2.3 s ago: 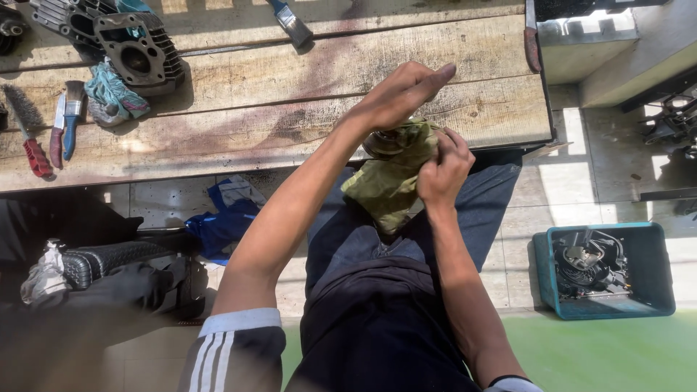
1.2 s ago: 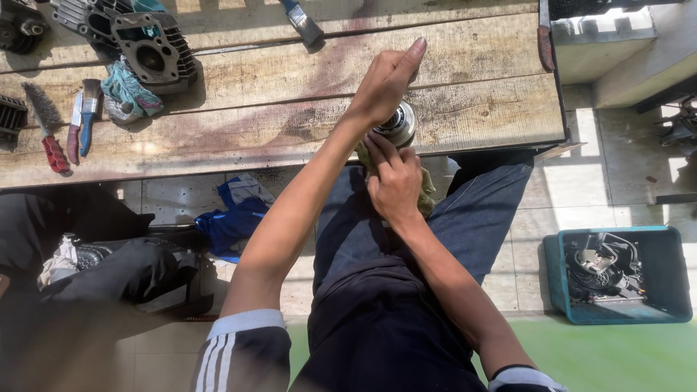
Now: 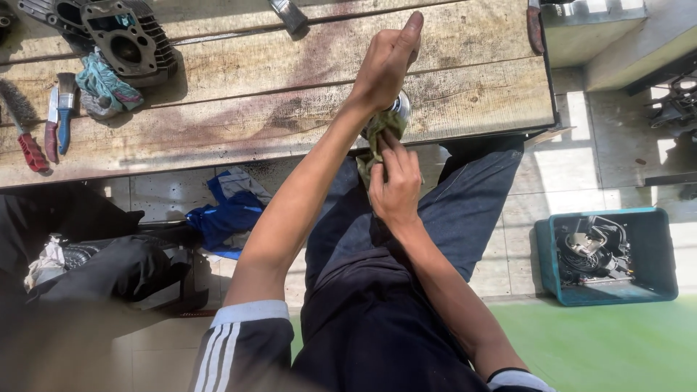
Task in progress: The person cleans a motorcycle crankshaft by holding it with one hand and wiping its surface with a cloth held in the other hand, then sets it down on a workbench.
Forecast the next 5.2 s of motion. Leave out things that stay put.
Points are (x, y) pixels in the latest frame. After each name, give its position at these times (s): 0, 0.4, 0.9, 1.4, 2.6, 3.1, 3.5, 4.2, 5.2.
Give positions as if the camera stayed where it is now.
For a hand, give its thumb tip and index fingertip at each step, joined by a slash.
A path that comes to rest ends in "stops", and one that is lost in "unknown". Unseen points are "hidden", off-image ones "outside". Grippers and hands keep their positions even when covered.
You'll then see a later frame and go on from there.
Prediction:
metal motorcycle crankshaft: (395, 107) (396, 105) (382, 107) (387, 121) (395, 104) (362, 108) (366, 112) (388, 114) (384, 114)
olive green cloth: (381, 139) (400, 157) (446, 150) (422, 145) (402, 138) (434, 129) (397, 152) (393, 175) (426, 158)
left hand: (412, 26)/(396, 69) (421, 26)/(397, 70) (413, 25)/(390, 70) (426, 49)/(403, 91) (413, 17)/(397, 65) (354, 15)/(342, 58) (338, 24)/(347, 67) (404, 42)/(396, 79) (396, 37)/(383, 80)
right hand: (380, 162)/(382, 137) (362, 145)/(357, 127) (483, 117)/(479, 109) (393, 20)/(352, 69) (349, 150)/(347, 130) (458, 92)/(461, 70) (391, 96)/(379, 86) (380, 150)/(402, 119) (459, 115)/(452, 99)

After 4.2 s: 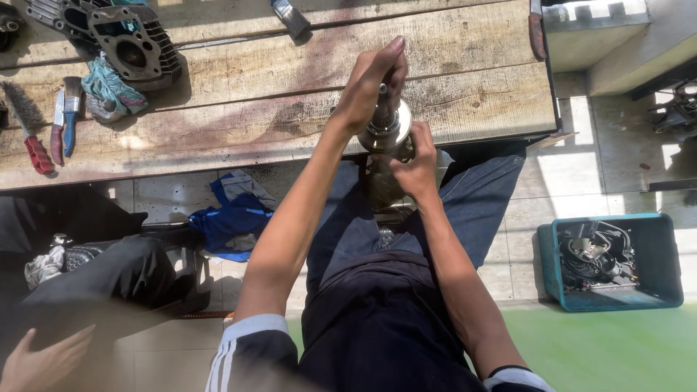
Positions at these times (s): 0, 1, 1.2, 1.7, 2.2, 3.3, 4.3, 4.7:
olive green cloth: (390, 180) (422, 163) (399, 169) (398, 164) (399, 154) (388, 178) (398, 162) (396, 179)
left hand: (398, 50)/(392, 86) (391, 46)/(379, 86) (391, 39)/(383, 75) (380, 43)/(381, 77) (399, 79)/(380, 107) (394, 38)/(399, 74) (403, 63)/(386, 96) (425, 72)/(422, 107)
right hand: (377, 155)/(398, 125) (453, 121)/(447, 104) (387, 134)/(414, 102) (393, 142)/(415, 122) (423, 93)/(413, 91) (386, 157)/(387, 138) (413, 74)/(401, 53) (428, 127)/(431, 98)

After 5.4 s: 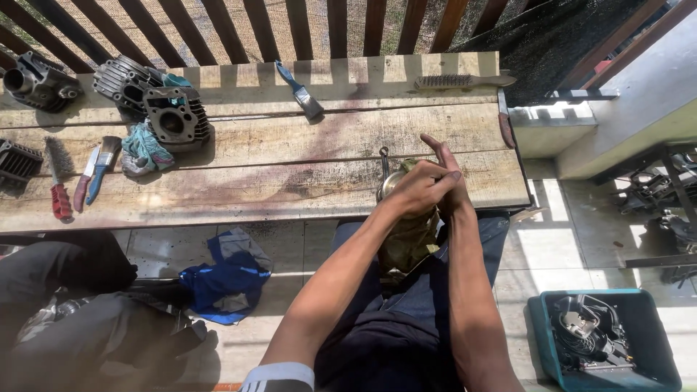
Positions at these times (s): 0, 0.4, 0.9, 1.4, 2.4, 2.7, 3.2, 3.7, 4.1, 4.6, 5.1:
metal motorcycle crankshaft: (399, 187) (401, 191) (391, 191) (388, 192) (390, 203) (394, 193) (387, 195) (382, 183) (386, 185) (388, 184) (381, 192)
olive green cloth: (408, 234) (417, 234) (409, 240) (401, 246) (407, 229) (406, 227) (398, 243) (394, 224) (418, 224) (421, 208) (401, 227)
left hand: (457, 176)/(457, 184) (466, 181)/(465, 193) (444, 168)/(433, 193) (421, 148)/(422, 177) (422, 191)/(414, 197) (412, 157)/(407, 182) (411, 159)/(410, 186) (388, 138)/(393, 166) (391, 135)/(397, 163) (414, 153)/(400, 172) (407, 160)/(404, 179)
right hand: (451, 145)/(429, 137) (434, 128)/(401, 133) (435, 174)/(437, 157) (438, 195)/(439, 176) (450, 164)/(432, 153) (442, 163)/(430, 150) (428, 194)/(434, 174) (426, 204)/(426, 185) (483, 194)/(466, 170) (450, 185)/(463, 157) (403, 177)/(401, 163)

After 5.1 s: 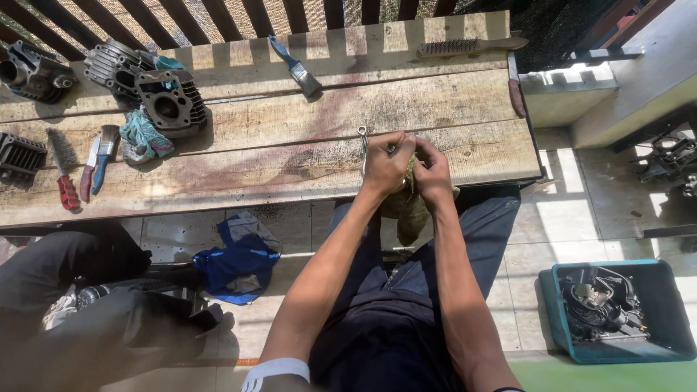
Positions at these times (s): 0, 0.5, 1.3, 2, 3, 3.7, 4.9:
metal motorcycle crankshaft: (386, 172) (398, 169) (387, 174) (389, 176) (402, 184) (391, 170) (386, 171)
olive green cloth: (407, 207) (415, 220) (402, 224) (397, 237) (416, 239) (402, 231) (391, 240)
left hand: (412, 137)/(410, 157) (450, 138)/(438, 162) (403, 126)/(408, 150) (398, 127)/(408, 151) (444, 161)/(443, 180) (395, 115)/(409, 140) (393, 119)/(403, 145)
right hand: (409, 154)/(407, 138) (429, 158)/(424, 161) (411, 175)/(417, 157) (398, 207)/(412, 194) (440, 169)/(440, 160) (407, 198)/(426, 178) (381, 209)/(389, 203)

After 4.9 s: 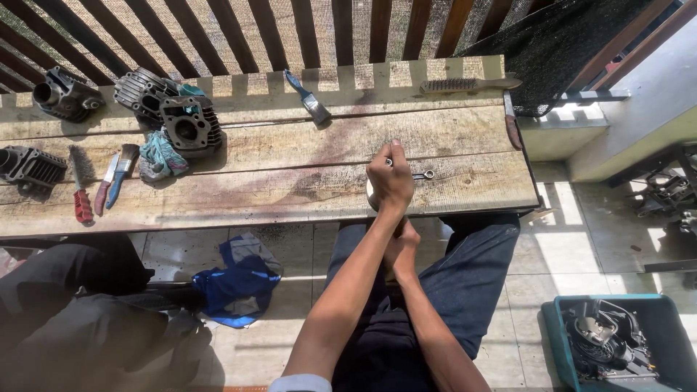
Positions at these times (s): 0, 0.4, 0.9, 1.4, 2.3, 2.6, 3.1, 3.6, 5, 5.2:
olive green cloth: (390, 259) (424, 215) (412, 210) (415, 224) (407, 237) (400, 241) (401, 245) (410, 240) stops
left hand: (392, 142)/(401, 166) (386, 139)/(394, 165) (383, 138)/(397, 156) (392, 141)/(401, 164) (388, 144)/(398, 167) (387, 145)/(396, 168) (390, 146)/(397, 168) (403, 149)/(407, 173) (405, 152)/(407, 175) (397, 151)/(401, 174)
right hand: (381, 228)/(388, 223) (463, 171)/(463, 163) (416, 170)/(429, 163) (424, 195)/(426, 184) (407, 214)/(407, 219) (404, 219)/(404, 226) (406, 218)/(403, 225) (425, 215)/(416, 213) (419, 216)/(412, 222) (415, 217)/(411, 221)

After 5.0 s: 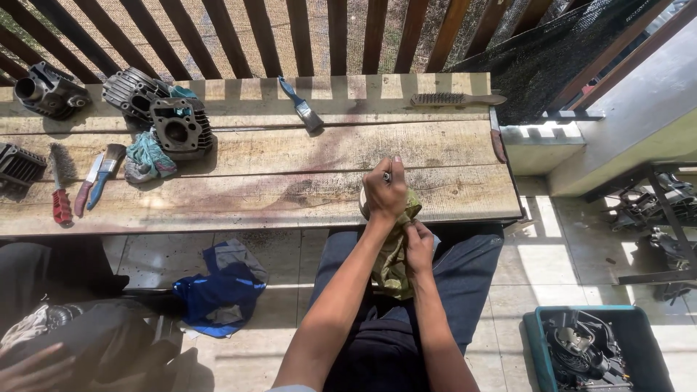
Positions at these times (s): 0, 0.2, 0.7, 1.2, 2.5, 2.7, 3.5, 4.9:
metal motorcycle crankshaft: (379, 198) (375, 197) (366, 192) (367, 191) (376, 199) (377, 202) (390, 207) (382, 197)
olive green cloth: (395, 250) (393, 249) (374, 248) (387, 242) (398, 234) (400, 237) (428, 225) (399, 235)
left hand: (395, 160)/(396, 182) (387, 159)/(390, 181) (349, 160)/(355, 183) (361, 165)/(363, 190) (386, 167)/(386, 192) (394, 171)/(395, 194) (434, 209)/(422, 223) (398, 160)/(397, 182)
right hand: (406, 224)/(399, 230) (403, 224)/(399, 229) (370, 230)/(374, 230) (398, 215)/(396, 214) (408, 225)/(397, 230) (405, 230)/(394, 234) (412, 158)/(406, 157) (420, 209)/(416, 221)

